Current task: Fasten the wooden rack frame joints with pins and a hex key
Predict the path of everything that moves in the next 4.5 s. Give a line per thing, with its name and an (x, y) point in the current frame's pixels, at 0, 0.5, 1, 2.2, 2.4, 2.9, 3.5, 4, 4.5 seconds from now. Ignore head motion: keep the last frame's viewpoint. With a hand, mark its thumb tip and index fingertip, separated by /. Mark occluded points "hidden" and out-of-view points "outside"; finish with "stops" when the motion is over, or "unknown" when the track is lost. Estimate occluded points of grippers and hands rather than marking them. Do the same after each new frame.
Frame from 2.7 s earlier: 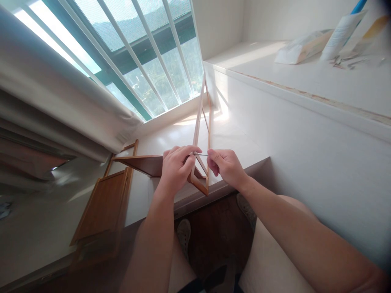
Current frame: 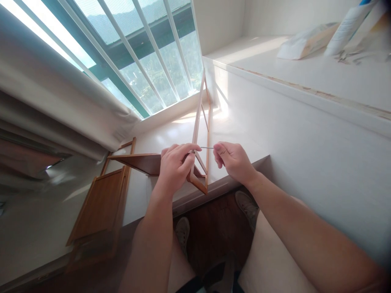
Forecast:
right hand: (216, 144)/(220, 163) (210, 152)/(219, 166) (209, 152)/(217, 163) (208, 146)/(216, 170) (209, 146)/(216, 171) (208, 146)/(216, 170) (216, 140)/(221, 162) (214, 144)/(221, 165) (208, 147)/(217, 165)

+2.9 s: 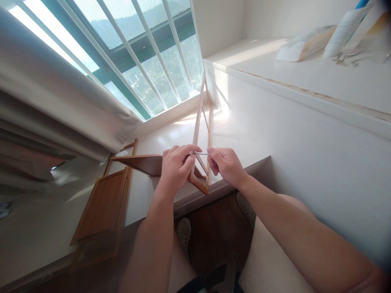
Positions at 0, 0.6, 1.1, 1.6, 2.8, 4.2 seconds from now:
right hand: (208, 147)/(216, 171) (216, 141)/(220, 163) (214, 146)/(220, 166) (208, 148)/(217, 165) (204, 151)/(210, 162) (207, 151)/(212, 166)

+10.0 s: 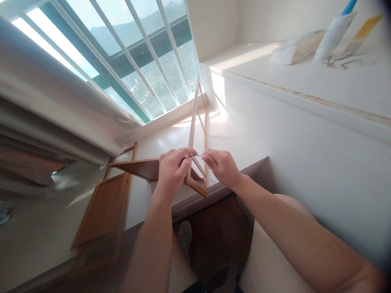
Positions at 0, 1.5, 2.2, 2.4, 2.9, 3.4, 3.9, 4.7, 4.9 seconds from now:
right hand: (203, 156)/(205, 165) (205, 149)/(206, 170) (202, 155)/(206, 167) stops

